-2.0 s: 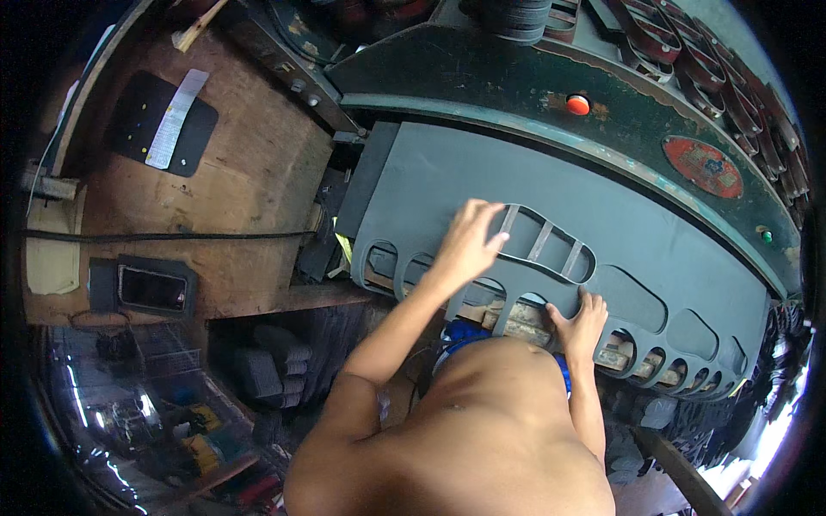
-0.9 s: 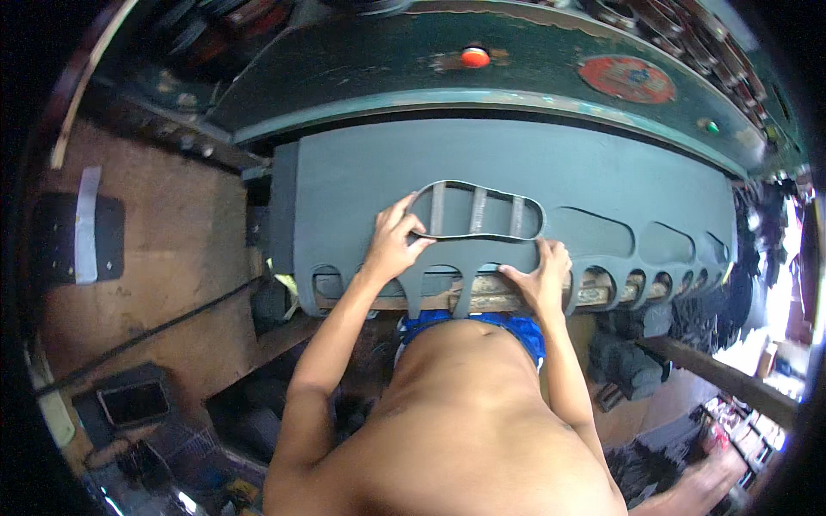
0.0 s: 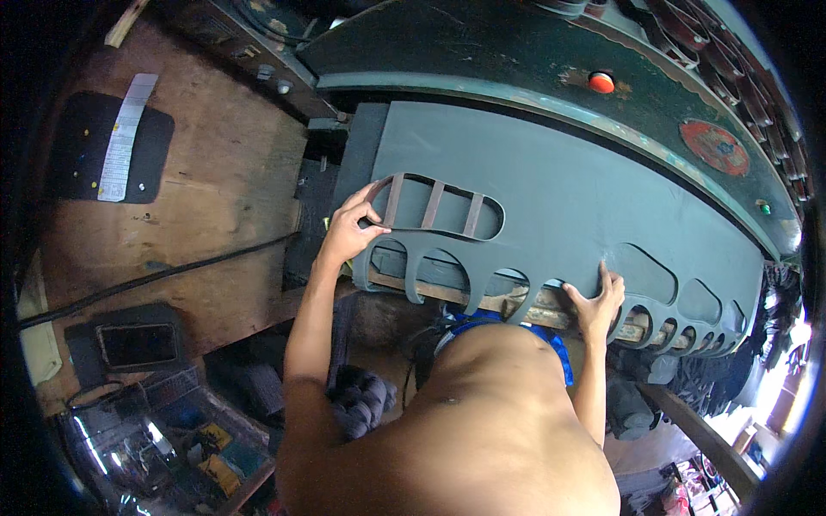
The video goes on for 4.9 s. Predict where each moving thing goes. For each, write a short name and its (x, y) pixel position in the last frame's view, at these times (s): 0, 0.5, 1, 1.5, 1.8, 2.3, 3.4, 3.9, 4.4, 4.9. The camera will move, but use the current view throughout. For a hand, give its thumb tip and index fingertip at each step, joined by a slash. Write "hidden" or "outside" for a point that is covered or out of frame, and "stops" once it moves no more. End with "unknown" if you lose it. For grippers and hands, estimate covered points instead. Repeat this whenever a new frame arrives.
sole-shaped metal cutting die: (432, 206) (427, 204) (437, 205) (429, 202) (428, 200) (544, 234) (559, 238) stops
left hand: (387, 230)/(371, 222) (378, 233)/(365, 194) (363, 227)/(359, 214) (368, 226)/(354, 197) (376, 232)/(372, 196) (470, 250)/(457, 239) (482, 259)/(471, 244) (477, 258)/(465, 245) stops

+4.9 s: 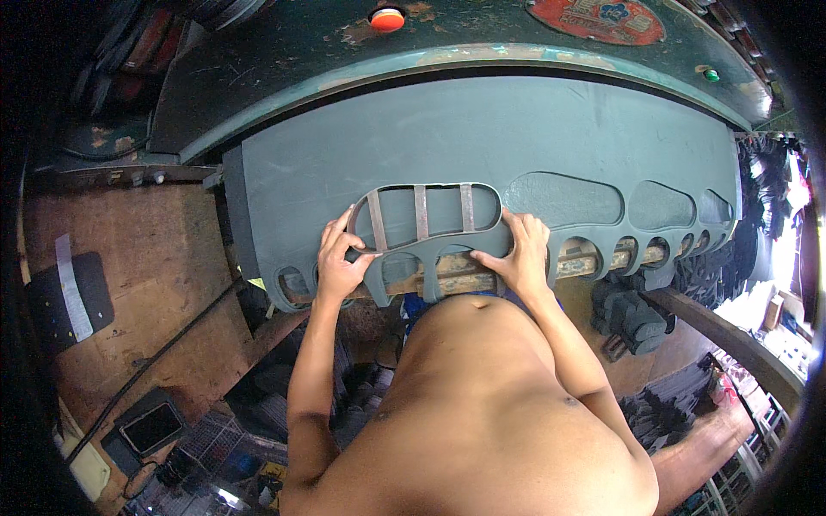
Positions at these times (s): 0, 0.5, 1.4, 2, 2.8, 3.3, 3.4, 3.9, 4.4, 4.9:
sole-shaped metal cutting die: (423, 214) (411, 211) (407, 200) stops
left hand: (376, 253)/(357, 245) (363, 254)/(349, 221) (360, 247)/(350, 222) (339, 246)/(338, 222) (376, 81)/(373, 59) (335, 69)/(284, 30) (333, 69)/(276, 36) (319, 81)/(252, 68) (310, 85)/(248, 77) (288, 121)/(248, 96)
right hand: (480, 256)/(503, 209) (482, 256)/(506, 207) (481, 253)/(505, 210) (484, 251)/(505, 204) (729, 74)/(737, 67) (742, 87)/(750, 76) (746, 91)/(756, 82) (754, 107)/(765, 97) (755, 107)/(766, 97) (747, 105)/(758, 98)

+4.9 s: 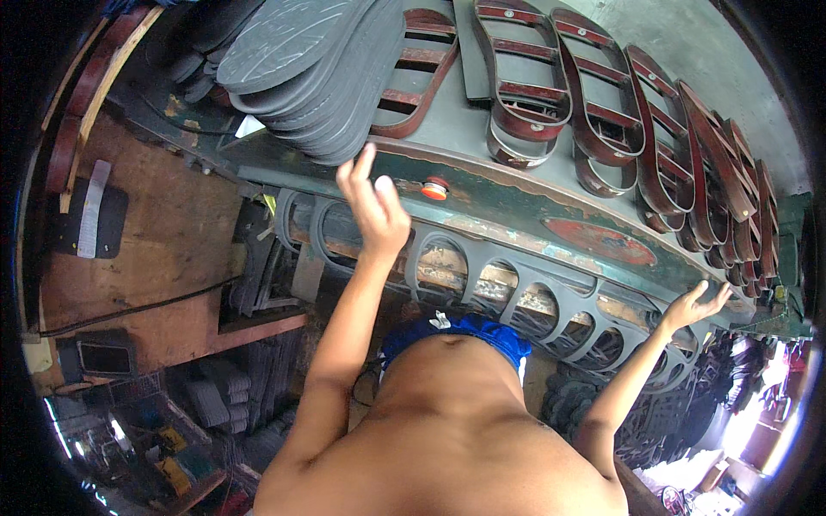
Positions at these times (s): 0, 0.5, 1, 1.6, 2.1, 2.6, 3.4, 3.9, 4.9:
sole-shaped metal cutting die: (424, 254) (424, 254) (424, 254) (424, 254) (424, 254) (424, 254) (398, 309) (444, 313) (348, 285)
large gray rubber sheet with cutouts: (516, 273) (489, 262) (489, 263) (500, 267) (525, 268) (518, 273) (351, 313) stops
gray rubber sole cutout: hidden hidden hidden hidden hidden hidden hidden (423, 310) (262, 326)
left hand: (381, 180)/(364, 150) (404, 271)/(404, 260) (425, 269)/(416, 257) (424, 250)/(415, 241) (418, 235)/(407, 225) (418, 244)/(407, 234) (324, 254)/(346, 263) (333, 253)/(352, 259) (251, 356)/(253, 341)
right hand: (705, 283)/(721, 281) (498, 310)/(533, 290) (502, 301)/(531, 287) (501, 288)/(529, 272) (495, 279)/(520, 260) (493, 287)/(518, 269) (423, 335)/(431, 320) (481, 292)/(448, 297) (381, 307)/(383, 304)

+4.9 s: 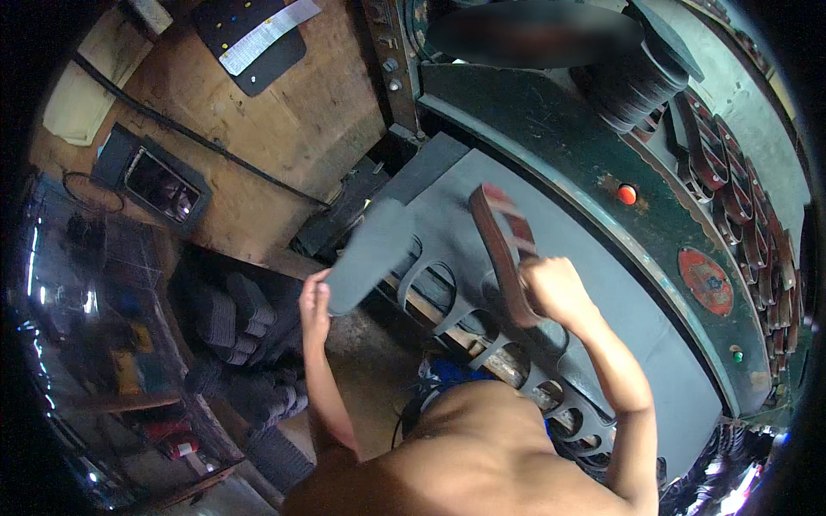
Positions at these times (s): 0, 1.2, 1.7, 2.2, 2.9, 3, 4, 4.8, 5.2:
sole-shaped metal cutting die: (505, 253) (455, 229) (453, 230) (454, 231) (455, 229) (455, 229) (459, 207) (502, 245) (504, 243)
large gray rubber sheet with cutouts: (561, 258) (561, 258) (561, 258) (561, 258) (561, 258) (561, 258) (627, 341) (600, 312) (598, 304)
gray rubber sole cutout: (369, 255) (561, 262) (568, 252) (596, 263) stops
left hand: (329, 283)/(335, 271) (461, 235)/(455, 215) (458, 233)/(444, 235) (395, 237)/(396, 214) (403, 237)/(398, 218) (404, 236)/(398, 217) (413, 205)/(396, 183) (444, 248)/(433, 229) (451, 248)/(439, 225)
right hand: (524, 288)/(527, 287) (569, 274)/(583, 255) (556, 283)/(570, 258) (496, 284)/(509, 248) (499, 280)/(511, 245) (499, 280)/(512, 244) (607, 409)/(615, 425) (642, 427)/(647, 435) (624, 330)/(646, 327)

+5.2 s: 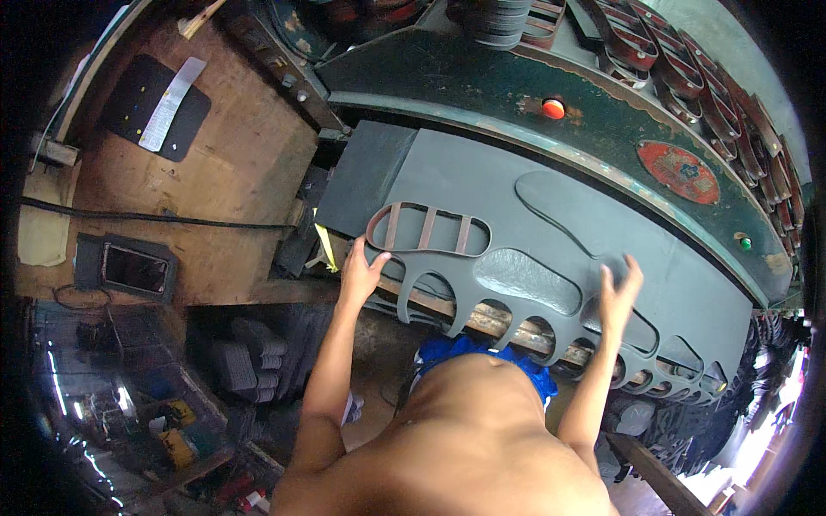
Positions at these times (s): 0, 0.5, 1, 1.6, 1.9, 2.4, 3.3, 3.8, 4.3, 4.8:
left hand: (386, 255)/(367, 235) (390, 237)/(370, 220) (391, 248)/(371, 233) (388, 248)/(380, 215) (388, 247)/(380, 220) (390, 253)/(380, 227) (389, 246)/(374, 227) (396, 243)/(394, 195) (375, 235)/(373, 220) (376, 230)/(371, 224)
right hand: (609, 274)/(632, 261) (567, 227)/(597, 211) (569, 235)/(599, 220) (495, 265)/(499, 229) (496, 256)/(498, 226) (505, 257)/(509, 224) (506, 251)/(510, 229) (500, 250)/(507, 235) (453, 272)/(482, 251) (452, 277)/(479, 250)

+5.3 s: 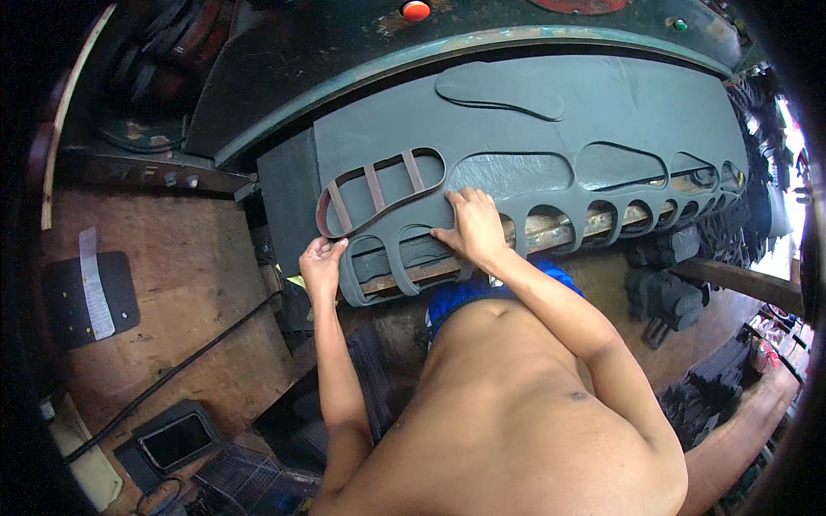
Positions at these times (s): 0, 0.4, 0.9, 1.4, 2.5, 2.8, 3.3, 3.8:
sole-shaped metal cutting die: (379, 190) (373, 192) (378, 189) (379, 192) (434, 159) (391, 186) (386, 204) (391, 274)
large gray rubber sheet with cutouts: (523, 142) (523, 142) (523, 142) (523, 142) (585, 136) (577, 142) (535, 145) (520, 149)
gray rubber sole cutout: (499, 92) (499, 92) (495, 94) (524, 95) outside stops
left hand: (345, 241)/(335, 238) (336, 245)/(309, 228) (404, 201)/(395, 186) (410, 198)/(401, 184) outside (378, 188)/(353, 185) (405, 191)/(387, 185) (380, 269)/(365, 253)
right hand: (439, 232)/(449, 194) (458, 230)/(465, 194) (511, 110)/(532, 89) (526, 128)/(517, 124) (639, 183)/(657, 174) (640, 179)/(654, 176) (654, 204)/(662, 199) (680, 213)/(688, 206)

